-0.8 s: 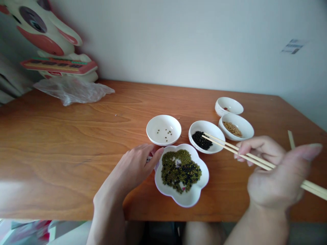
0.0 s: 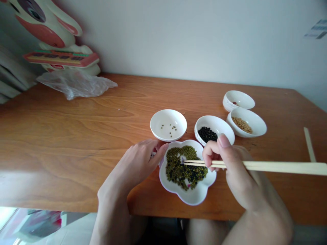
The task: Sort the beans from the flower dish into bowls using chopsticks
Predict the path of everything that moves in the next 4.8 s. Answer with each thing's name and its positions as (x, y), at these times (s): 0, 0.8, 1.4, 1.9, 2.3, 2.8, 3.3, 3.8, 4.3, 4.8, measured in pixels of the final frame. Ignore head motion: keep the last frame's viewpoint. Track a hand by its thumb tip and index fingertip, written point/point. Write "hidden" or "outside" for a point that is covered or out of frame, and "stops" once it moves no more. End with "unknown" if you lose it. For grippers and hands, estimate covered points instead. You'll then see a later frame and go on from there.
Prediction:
pair of wooden chopsticks: (250, 165) (243, 166) (243, 162) (244, 163) (243, 163) (243, 161) (271, 162) (271, 176) (248, 163) (252, 164)
right hand: (222, 139)/(214, 170) (218, 140)/(214, 169) (219, 137)/(212, 168) (218, 136)/(211, 166) (216, 136)/(210, 166) (217, 136)/(210, 165) (325, 139)/(251, 157) (259, 140)/(232, 175) (218, 138)/(216, 169) (222, 138)/(218, 170)

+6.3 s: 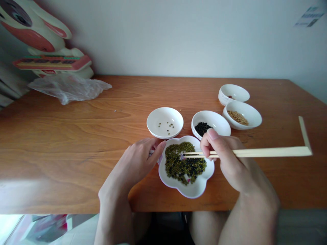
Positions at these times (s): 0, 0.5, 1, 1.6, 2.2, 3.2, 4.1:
pair of wooden chopsticks: (241, 153) (240, 153) (243, 153) (241, 152) (239, 151) (237, 149) (276, 154)
right hand: (212, 132)/(212, 158) (211, 132)/(211, 158) (215, 129)/(212, 158) (214, 129)/(211, 158) (213, 129)/(210, 157) (212, 128)/(210, 157) outside/(265, 157)

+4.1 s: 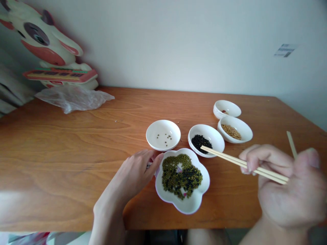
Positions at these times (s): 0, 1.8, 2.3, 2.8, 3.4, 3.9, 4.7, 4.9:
pair of wooden chopsticks: (261, 171) hidden (258, 155) (254, 148) (224, 164) (235, 162) (224, 168) (227, 168)
left hand: (162, 156)/(156, 167) (160, 158)/(157, 166) (153, 154)/(148, 153) (156, 155)/(153, 159) (159, 161)/(153, 170) stops

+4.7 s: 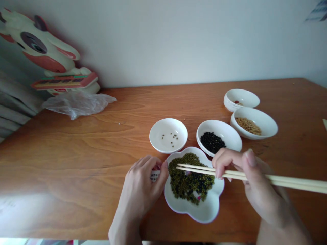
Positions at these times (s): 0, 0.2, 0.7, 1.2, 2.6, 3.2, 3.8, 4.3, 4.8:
pair of wooden chopsticks: (246, 176) (250, 176) (249, 177) (246, 177) (242, 181) (244, 182) (242, 183) stops
right hand: (251, 154)/(223, 181) (266, 156)/(225, 181) (264, 161)/(224, 180) (261, 157)/(215, 176) (238, 159)/(214, 180) (242, 159)/(214, 180) (242, 159)/(216, 181) (236, 160)/(213, 180) (239, 161)/(212, 181)

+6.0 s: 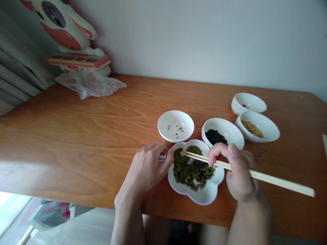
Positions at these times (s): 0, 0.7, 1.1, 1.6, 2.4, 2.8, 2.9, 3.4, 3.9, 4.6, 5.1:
pair of wooden chopsticks: (239, 170) (241, 171) (239, 169) (257, 175) (262, 181) (251, 192) (248, 192) (239, 185) (239, 180) (241, 184) (252, 193)
left hand: (172, 151)/(165, 161) (172, 151)/(165, 161) (172, 151)/(164, 162) (172, 151)/(164, 162) (166, 155)/(163, 156) (161, 158)/(158, 156) (162, 159)/(159, 156) (164, 160)/(163, 157) (166, 163)/(163, 160) stops
right hand: (231, 148)/(214, 169) (242, 149)/(214, 171) (242, 148)/(213, 169) (263, 153)/(227, 172) (276, 161)/(233, 179) (274, 182)/(237, 188) (270, 180)/(234, 187) (256, 172)/(232, 181) (250, 166)/(236, 159) (263, 173)/(233, 178) (280, 183)/(236, 183)

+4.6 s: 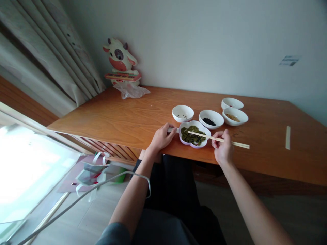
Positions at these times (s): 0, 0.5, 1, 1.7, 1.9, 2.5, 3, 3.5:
pair of wooden chopsticks: (219, 140) (223, 141) (222, 143) (211, 99) (202, 104) (204, 107) (208, 105) (209, 105)
right hand: (228, 130)/(215, 138) (233, 131)/(217, 140) (232, 135)/(215, 142) (199, 94)/(204, 110) (192, 98)/(203, 112) (195, 103)/(205, 115) (198, 99)/(204, 115) (199, 99)/(206, 116)

